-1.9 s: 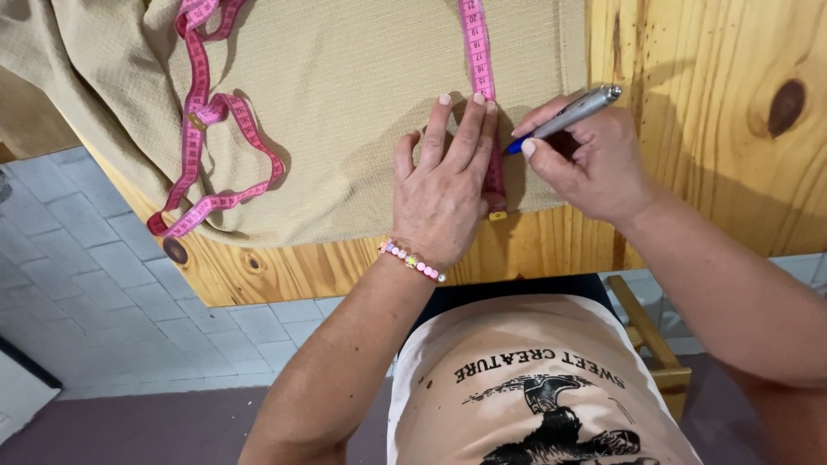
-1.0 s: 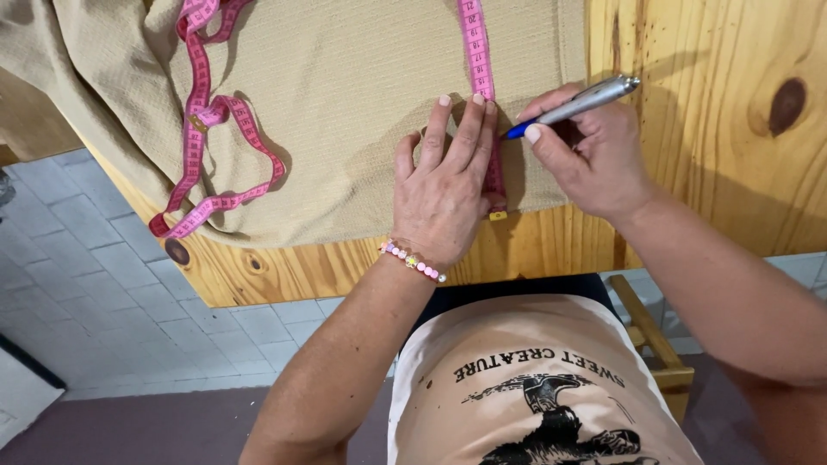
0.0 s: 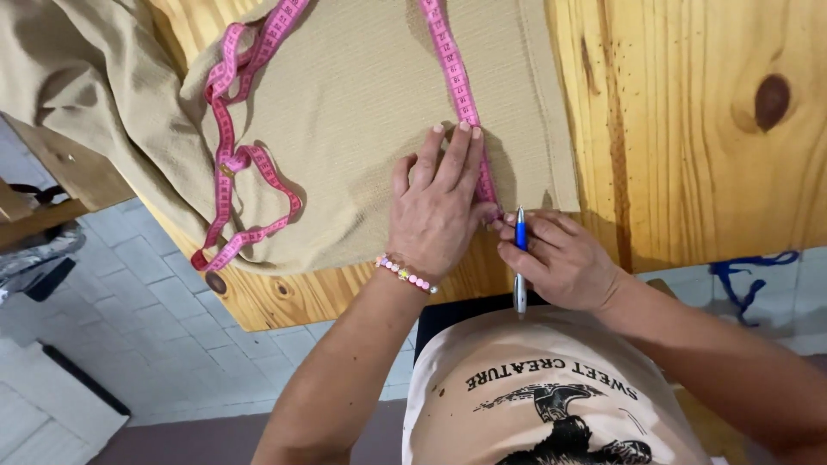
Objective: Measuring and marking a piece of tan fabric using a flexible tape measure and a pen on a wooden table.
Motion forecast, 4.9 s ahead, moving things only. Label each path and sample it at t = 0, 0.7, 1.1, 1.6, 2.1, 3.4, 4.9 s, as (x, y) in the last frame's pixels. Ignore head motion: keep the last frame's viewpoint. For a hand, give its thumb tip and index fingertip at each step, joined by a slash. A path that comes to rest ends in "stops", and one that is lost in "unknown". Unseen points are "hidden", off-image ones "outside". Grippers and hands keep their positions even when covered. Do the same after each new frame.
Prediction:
pink tape measure: (461, 93) (462, 94) (461, 90) (462, 93) (468, 100) (467, 106) (468, 113)
left hand: (491, 210)/(478, 134) (486, 220)/(479, 136) (465, 115)/(450, 100) (458, 102)/(456, 63) (465, 103)/(467, 74) (490, 182)/(459, 73) (494, 181)/(458, 74)

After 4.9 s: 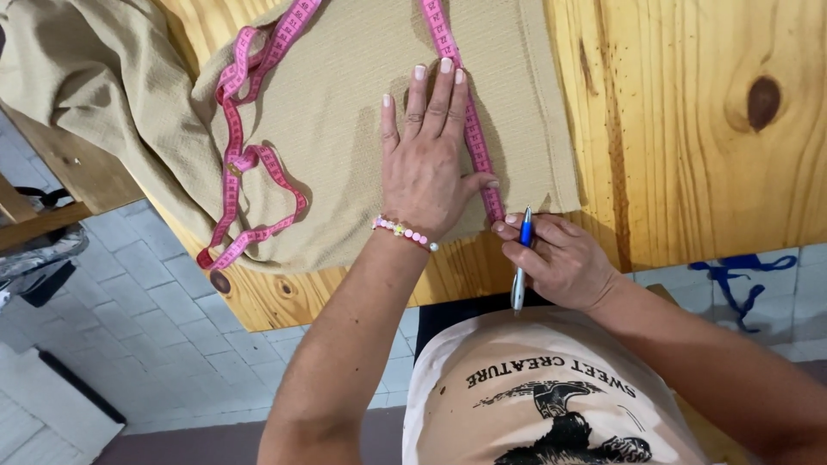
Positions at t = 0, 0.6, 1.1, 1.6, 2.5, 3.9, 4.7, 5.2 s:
silver and blue pen: (522, 261) (523, 259) (562, 112) (530, 123) (522, 119) (524, 73) (518, 64) (523, 55)
right hand: (517, 243)/(505, 243) (516, 242)/(504, 244) (528, 132)/(520, 132) (508, 140)/(499, 141) (500, 136)/(493, 140) (492, 94)/(491, 103) (485, 83)/(487, 90) (489, 69)/(484, 77)

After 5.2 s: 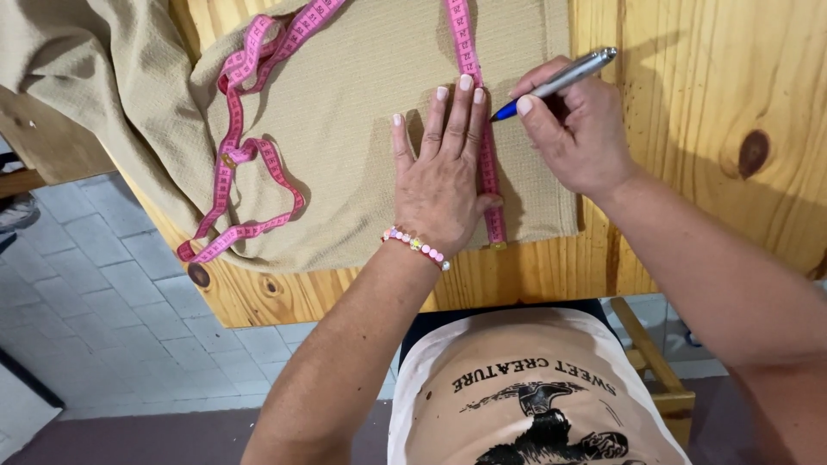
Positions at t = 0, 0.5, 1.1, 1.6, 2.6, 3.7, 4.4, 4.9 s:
silver and blue pen: (553, 85) (590, 149) (512, 275) (512, 273) (550, 66) (542, 59) (550, 44) (555, 38)
pink tape measure: (487, 132) (488, 132) (485, 126) (480, 115) stops
left hand: (498, 203)/(481, 92) (499, 203)/(480, 93) (499, 196)/(480, 91) (493, 177)/(474, 61) stops
right hand: (518, 95)/(510, 101) (557, 117)/(539, 141) (503, 281)/(495, 270) (505, 266)/(498, 268) (518, 93)/(503, 89) (507, 80)/(496, 82) (507, 61)/(500, 58) (510, 52)/(503, 43)

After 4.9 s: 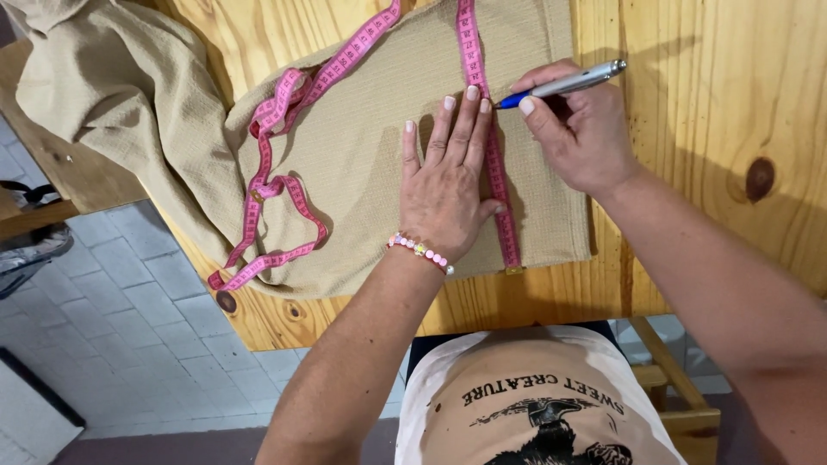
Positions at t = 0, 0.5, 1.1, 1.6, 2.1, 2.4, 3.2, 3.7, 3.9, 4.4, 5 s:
silver and blue pen: (561, 85) (570, 84) (511, 292) (515, 293) (514, 292) (514, 292) (515, 291) (604, 216) (578, 76) (538, 55) (543, 44)
pink tape measure: (495, 152) (494, 152) (490, 148) (488, 136) (486, 130) (486, 129) (485, 125) stops
left hand: (501, 207)/(487, 103) (502, 208)/(486, 103) (499, 207)/(484, 105) (496, 173)/(481, 62) (496, 172)/(476, 50) (496, 173)/(475, 49) (489, 148)/(474, 48) (492, 146)/(477, 45) (491, 147)/(477, 47) (493, 154)/(477, 48) (491, 155)/(475, 46)
right hand: (519, 99)/(512, 89) (524, 94)/(517, 91) (504, 299)/(486, 275) (520, 281)/(495, 276) (520, 277)/(496, 275) (519, 278)/(494, 275) (520, 278)/(496, 275) (579, 188)/(574, 202) (535, 90)/(528, 86) (503, 72)/(497, 81) (502, 65)/(498, 74)

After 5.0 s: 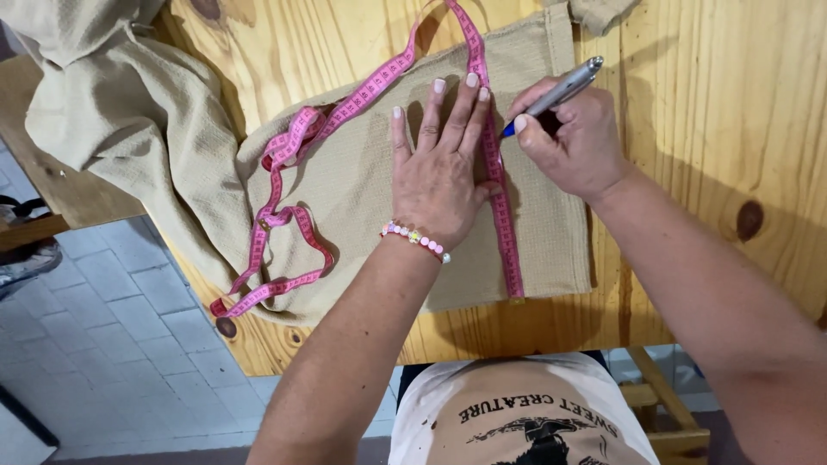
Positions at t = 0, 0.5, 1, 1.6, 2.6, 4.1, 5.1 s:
silver and blue pen: (552, 97) (556, 90) (558, 87) (553, 51) (551, 46) (501, 246) (502, 246)
pink tape measure: (492, 160) (494, 157) (493, 157) (491, 156) (491, 155) (490, 133) (487, 121)
left hand: (497, 190)/(485, 91) (496, 191)/(485, 92) (496, 190)/(486, 92) (498, 187)/(483, 91) (496, 189)/(483, 92) (494, 177)/(485, 80) (497, 175)/(481, 53)
right hand: (514, 115)/(508, 120) (516, 108)/(509, 108) (519, 98)/(512, 97) (515, 70)/(510, 80) (510, 61)/(504, 66) (496, 237)/(484, 232) (494, 233)/(489, 230)

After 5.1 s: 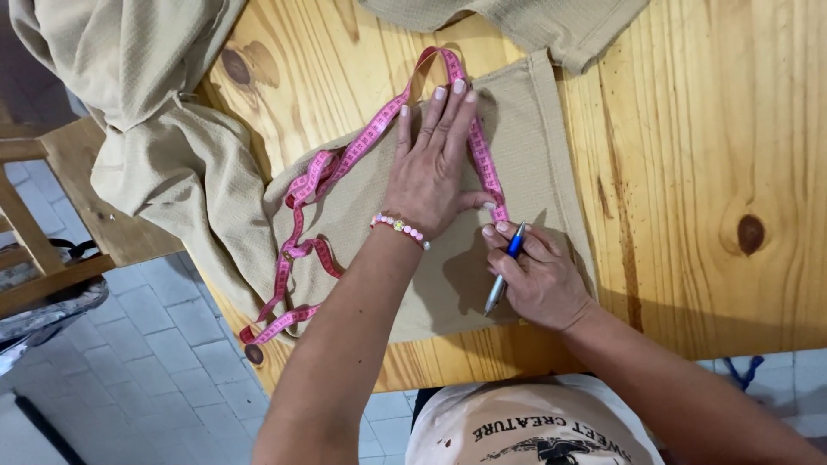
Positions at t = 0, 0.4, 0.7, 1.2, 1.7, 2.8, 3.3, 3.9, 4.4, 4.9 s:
left hand: (496, 202)/(471, 97) (496, 202)/(473, 106) (493, 203)/(477, 109) (493, 203)/(473, 111) (492, 203)/(471, 110) (492, 182)/(472, 107) stops

